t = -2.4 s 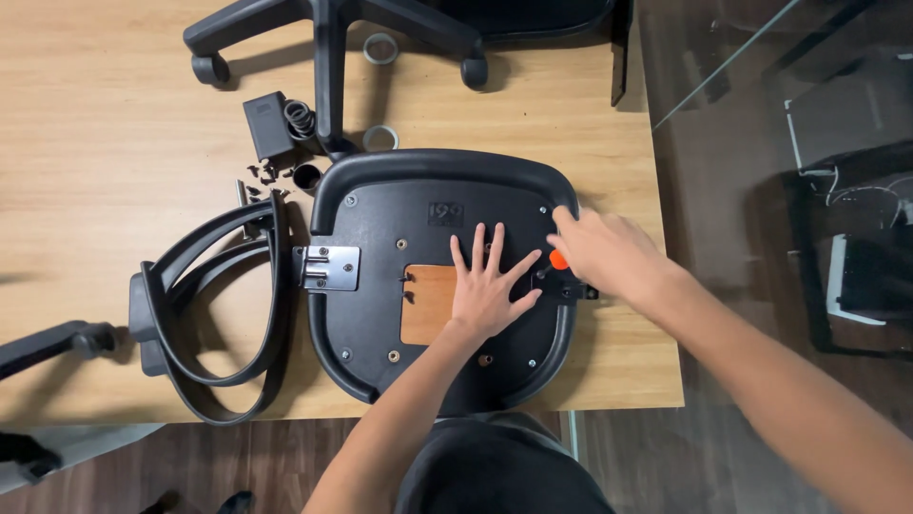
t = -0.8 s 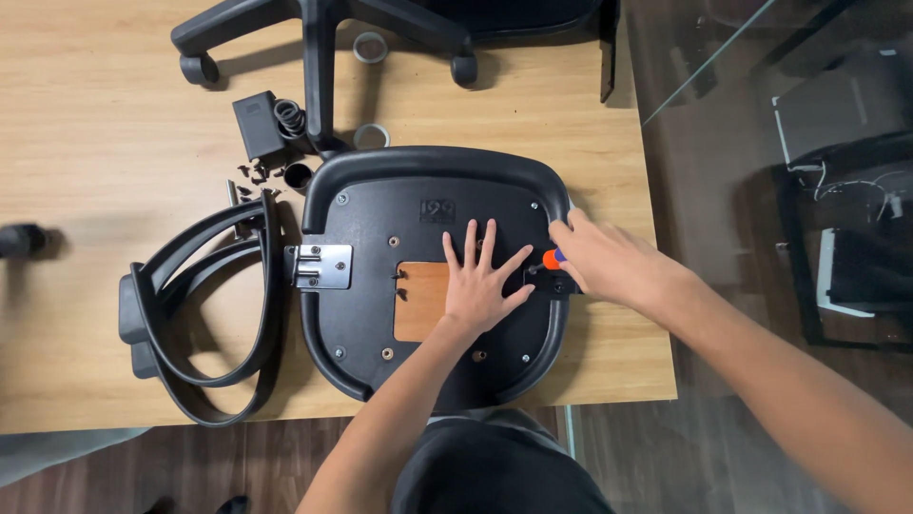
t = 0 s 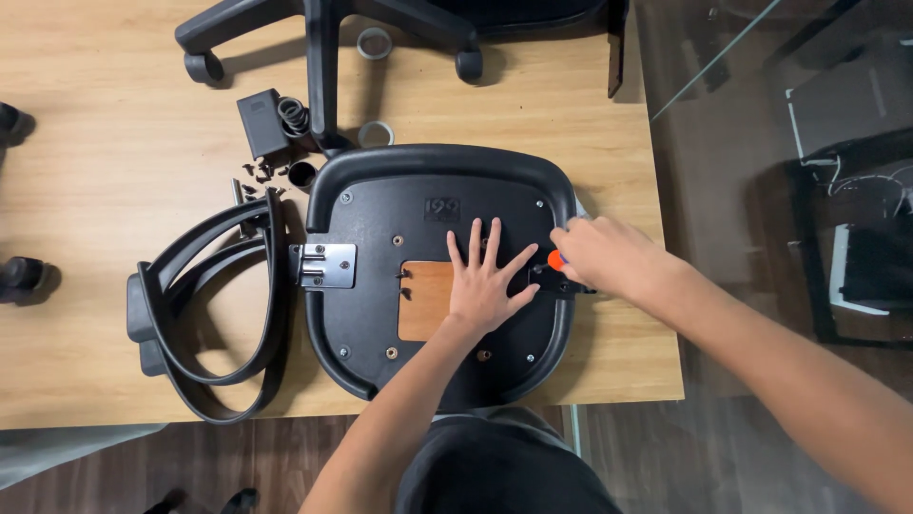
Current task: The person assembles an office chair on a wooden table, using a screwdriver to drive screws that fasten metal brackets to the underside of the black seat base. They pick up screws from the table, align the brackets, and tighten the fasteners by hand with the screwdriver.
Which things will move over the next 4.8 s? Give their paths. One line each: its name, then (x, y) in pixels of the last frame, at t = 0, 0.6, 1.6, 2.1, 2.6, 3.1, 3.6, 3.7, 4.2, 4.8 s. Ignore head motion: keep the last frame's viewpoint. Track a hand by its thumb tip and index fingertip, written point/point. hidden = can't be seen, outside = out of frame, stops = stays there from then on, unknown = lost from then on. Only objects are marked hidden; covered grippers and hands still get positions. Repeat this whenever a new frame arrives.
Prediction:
right hand: (565, 268)/(572, 247) (563, 268)/(588, 255) (553, 265)/(570, 252) (555, 260)/(575, 256) (568, 254)/(575, 252) (553, 260)/(575, 247) (550, 265)/(563, 260) (545, 268)/(565, 261) (569, 242)/(578, 241) (553, 263)/(570, 253)

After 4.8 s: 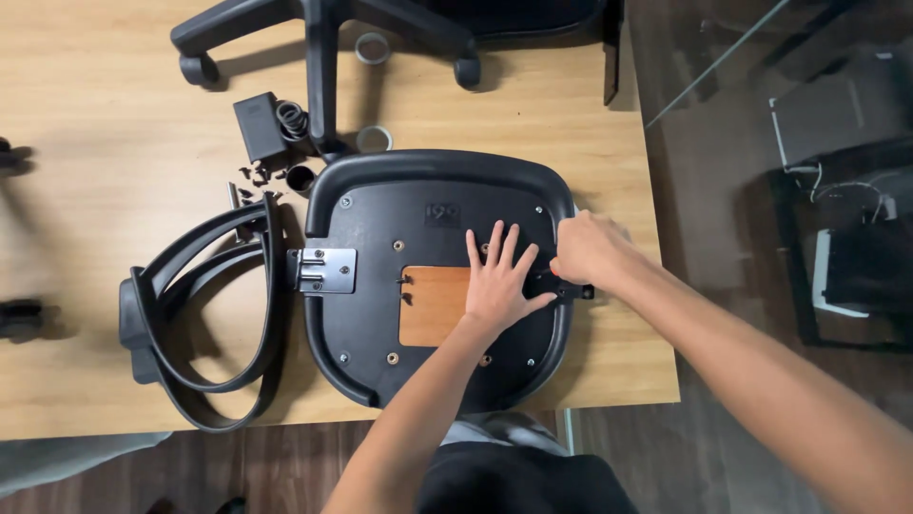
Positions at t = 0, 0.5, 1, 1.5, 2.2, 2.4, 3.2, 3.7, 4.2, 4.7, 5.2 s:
orange and blue screwdriver: (556, 261) (556, 264) (558, 266) (559, 256) (490, 264) (494, 266) (582, 253) (597, 261) (595, 265) (587, 261) (589, 261)
small black screw: (407, 280) (407, 280) (407, 280) (407, 280) (415, 278) (422, 277) (527, 252) (544, 262) (563, 267) hidden hidden
left hand: (551, 300)/(532, 244) (550, 296)/(543, 243) (546, 296)/(538, 248) (539, 299)/(528, 249) (413, 284)/(417, 271) (420, 279)/(423, 274) (519, 253)/(521, 249) (534, 261)/(538, 254) (560, 278)/(559, 267) (561, 274)/(559, 266) (558, 281)/(558, 260)
right hand: (559, 266)/(576, 256) (571, 255)/(581, 254) (562, 268)/(583, 261) (557, 264)/(589, 247) (491, 270)/(527, 259) (497, 272)/(531, 260) (589, 262)/(626, 259) (597, 271)/(637, 269) (610, 276)/(619, 259) (615, 268)/(600, 251) (597, 269)/(604, 247)

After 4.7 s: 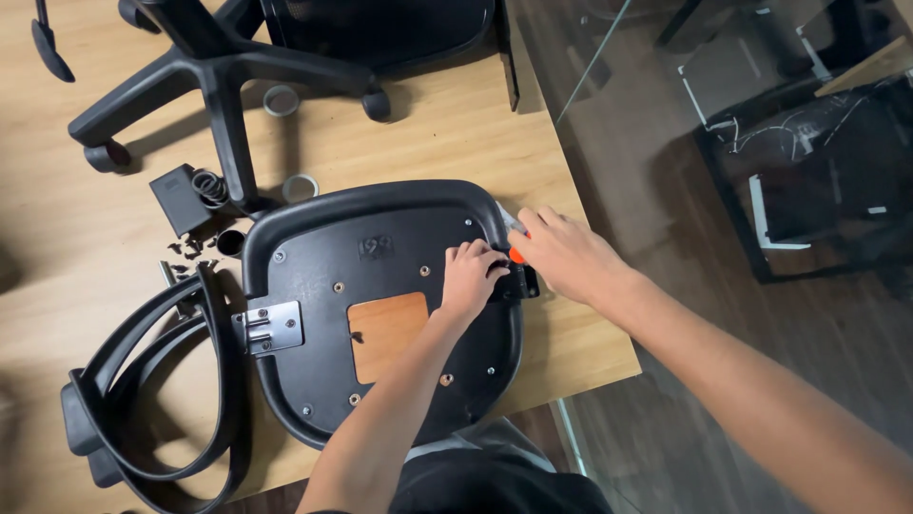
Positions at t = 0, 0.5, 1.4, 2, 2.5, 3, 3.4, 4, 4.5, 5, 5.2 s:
orange and blue screwdriver: (518, 254) (521, 254) (530, 260) (522, 256) (522, 251) (537, 252) (520, 246) (524, 237) (530, 247) (542, 249) (541, 249)
left hand: (506, 271)/(503, 263) (505, 279)/(501, 259) (509, 307)/(480, 244) stops
right hand: (544, 255)/(527, 242) (530, 260)/(532, 238) (532, 245)/(559, 250) (533, 257)/(551, 252) (547, 253)/(534, 237) (540, 237)/(572, 251) (529, 232)/(543, 230) (534, 234)/(545, 221) (544, 253)/(547, 223) (551, 225)/(582, 242) (551, 262)/(565, 228)

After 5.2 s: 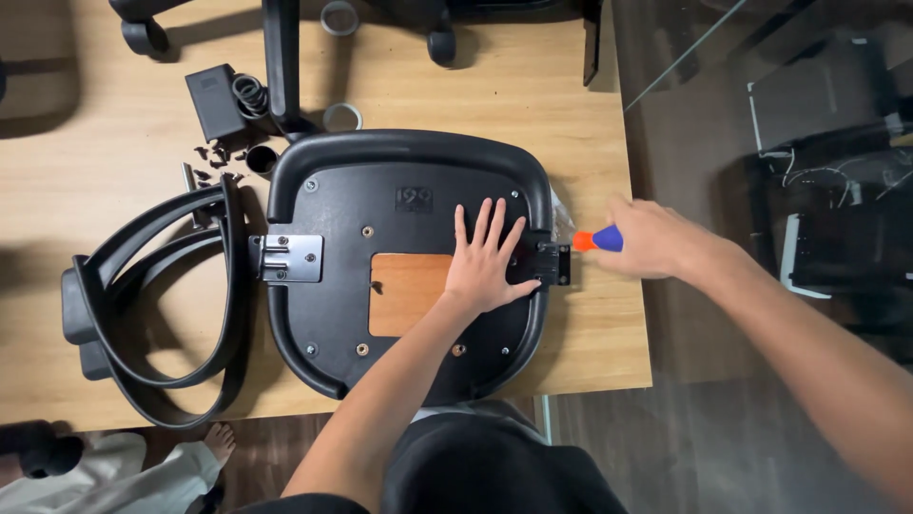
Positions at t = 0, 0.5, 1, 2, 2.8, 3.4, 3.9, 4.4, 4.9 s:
orange and blue screwdriver: (586, 240) (573, 235) (568, 229) (571, 240) (582, 232) (577, 231) (573, 225) (580, 230) (569, 232)
right hand: (596, 256)/(617, 223) (583, 203)/(599, 223) (582, 234)/(596, 217) (579, 244)/(590, 220) (598, 202)/(615, 219) (592, 193)/(611, 213) (584, 188)/(604, 195) (594, 231)/(600, 209) (567, 237)/(590, 207)

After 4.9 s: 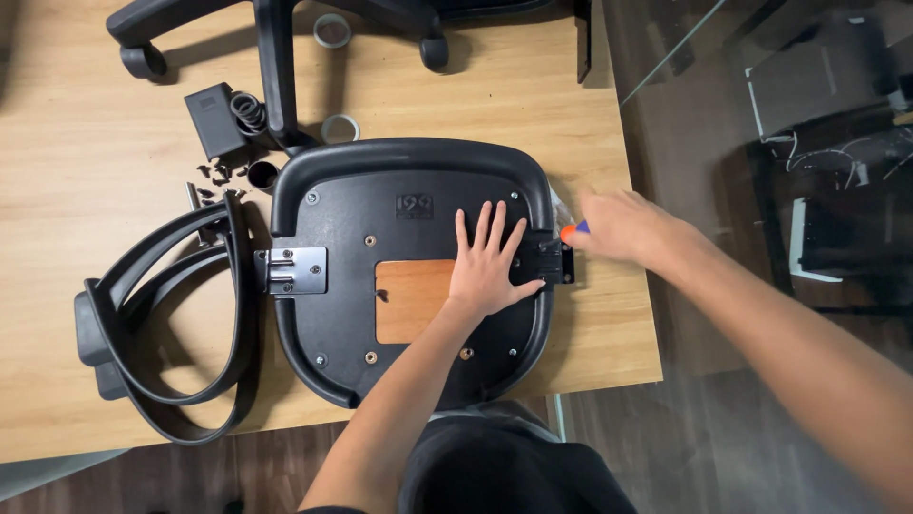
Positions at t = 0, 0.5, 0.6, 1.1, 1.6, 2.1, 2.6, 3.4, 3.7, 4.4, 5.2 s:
right hand: (570, 238)/(591, 207) (568, 215)/(602, 226) (576, 213)/(606, 222) (573, 233)/(605, 228) (596, 238)/(588, 217) (581, 223)/(615, 232) (571, 239)/(609, 231) (580, 246)/(605, 237) (573, 241)/(599, 230) (570, 234)/(600, 224) (565, 237)/(596, 231)

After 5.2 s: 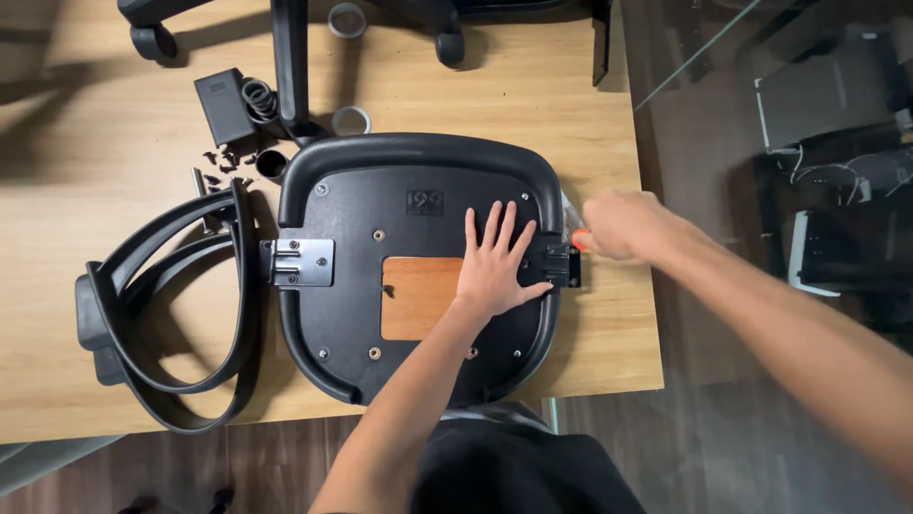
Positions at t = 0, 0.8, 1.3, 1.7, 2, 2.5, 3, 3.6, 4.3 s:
orange and blue screwdriver: (581, 238) (583, 239) (571, 235) (501, 267) (452, 287) (482, 306) (584, 298) (631, 271) (643, 276)
small black screw: (388, 291) (388, 291) (388, 291) (406, 291) (398, 296) (437, 300) (531, 286) (567, 270) (583, 279)
left hand: (549, 288)/(529, 219) (548, 288)/(529, 219) (535, 282)/(524, 230) (422, 285)/(417, 259) (401, 305)/(403, 283) (439, 307)/(437, 294) (528, 273)/(529, 263) (558, 275)/(567, 259) (568, 280)/(579, 270)
right hand: (577, 240)/(608, 235) (591, 252)/(610, 236) (586, 254)/(609, 240) (515, 284)/(528, 263) (463, 302)/(478, 277) (494, 323)/(507, 298) (597, 314)/(614, 306) (650, 288)/(653, 273) (658, 290)/(666, 276)

